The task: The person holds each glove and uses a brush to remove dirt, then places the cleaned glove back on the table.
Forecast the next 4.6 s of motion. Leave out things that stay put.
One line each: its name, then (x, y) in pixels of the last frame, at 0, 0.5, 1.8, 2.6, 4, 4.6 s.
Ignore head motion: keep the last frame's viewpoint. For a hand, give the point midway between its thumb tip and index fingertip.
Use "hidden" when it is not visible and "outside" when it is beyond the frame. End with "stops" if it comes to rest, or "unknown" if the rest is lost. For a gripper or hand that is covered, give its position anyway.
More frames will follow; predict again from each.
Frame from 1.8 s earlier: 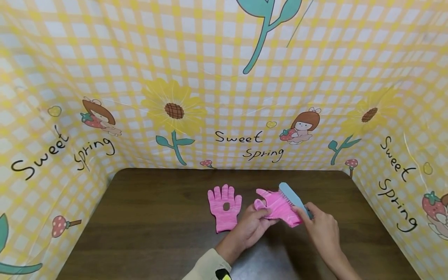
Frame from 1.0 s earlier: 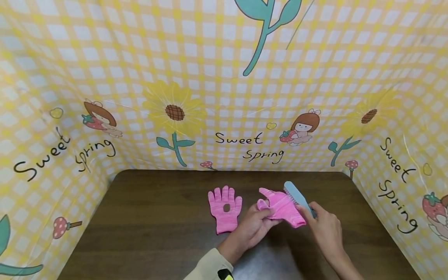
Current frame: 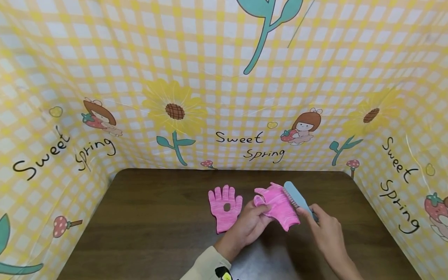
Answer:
pink knit glove: (278, 205) (277, 205) (286, 206) (272, 202) (266, 195) (266, 195)
light blue brush: (298, 198) (287, 203) (297, 199) (307, 201) (305, 209) (304, 211)
left hand: (265, 197) (265, 197) (267, 201) (256, 198) (211, 198) (216, 200)
right hand: (293, 211) (284, 214) (294, 208) (303, 210) (300, 219) (300, 221)

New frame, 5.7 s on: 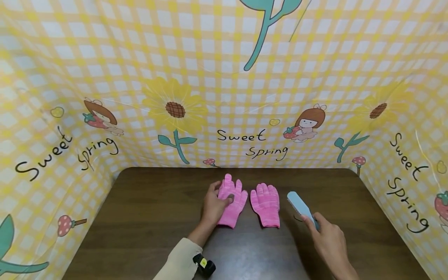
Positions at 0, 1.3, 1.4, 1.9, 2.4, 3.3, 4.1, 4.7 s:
pink knit glove: (232, 201) (285, 204) (287, 204) (289, 205) (287, 205) (288, 207) (289, 207) (295, 207)
light blue brush: (301, 208) (298, 203) (296, 203) (295, 204) (294, 205) (300, 204) (298, 209) (313, 207)
left hand: (219, 189) (273, 194) (275, 196) (276, 197) (275, 197) (274, 198) (274, 196) (278, 197)
right hand: (298, 218) (294, 215) (292, 215) (291, 214) (292, 216) (295, 214) (295, 217) (308, 217)

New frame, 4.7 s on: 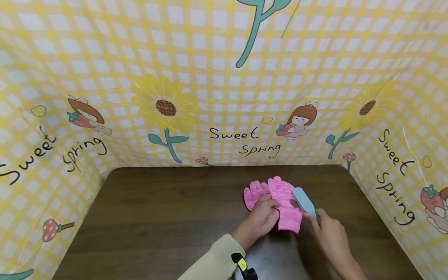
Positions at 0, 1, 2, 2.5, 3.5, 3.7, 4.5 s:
light blue brush: (306, 204) (301, 202) (287, 203) (297, 199) (294, 197) (298, 196) (290, 199)
right hand: (301, 214) (297, 213) (283, 213) (291, 208) (289, 208) (291, 208) (284, 209)

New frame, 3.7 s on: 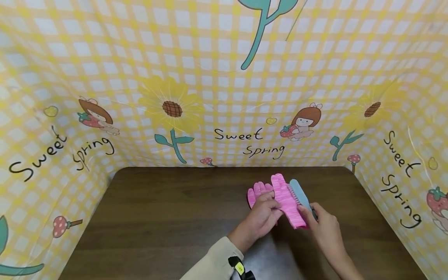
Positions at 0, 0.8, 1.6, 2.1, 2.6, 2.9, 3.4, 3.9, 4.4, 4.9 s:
light blue brush: (302, 197) (294, 200) (306, 195) (291, 203) (299, 198) (304, 196) (301, 199) (297, 200) (300, 197) (306, 194)
right hand: (295, 208) (288, 209) (299, 205) (286, 213) (293, 208) (296, 208) (293, 209) (291, 210) (292, 206) (296, 206)

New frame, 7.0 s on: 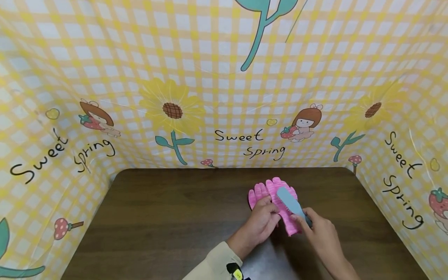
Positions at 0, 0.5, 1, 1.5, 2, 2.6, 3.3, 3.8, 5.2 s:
light blue brush: (292, 205) (303, 200) (301, 198) (292, 202) (303, 195) (295, 201) (307, 194) (293, 203) (287, 203)
right hand: (288, 213) (296, 210) (294, 209) (289, 211) (298, 203) (289, 210) (297, 203) (287, 212) (282, 213)

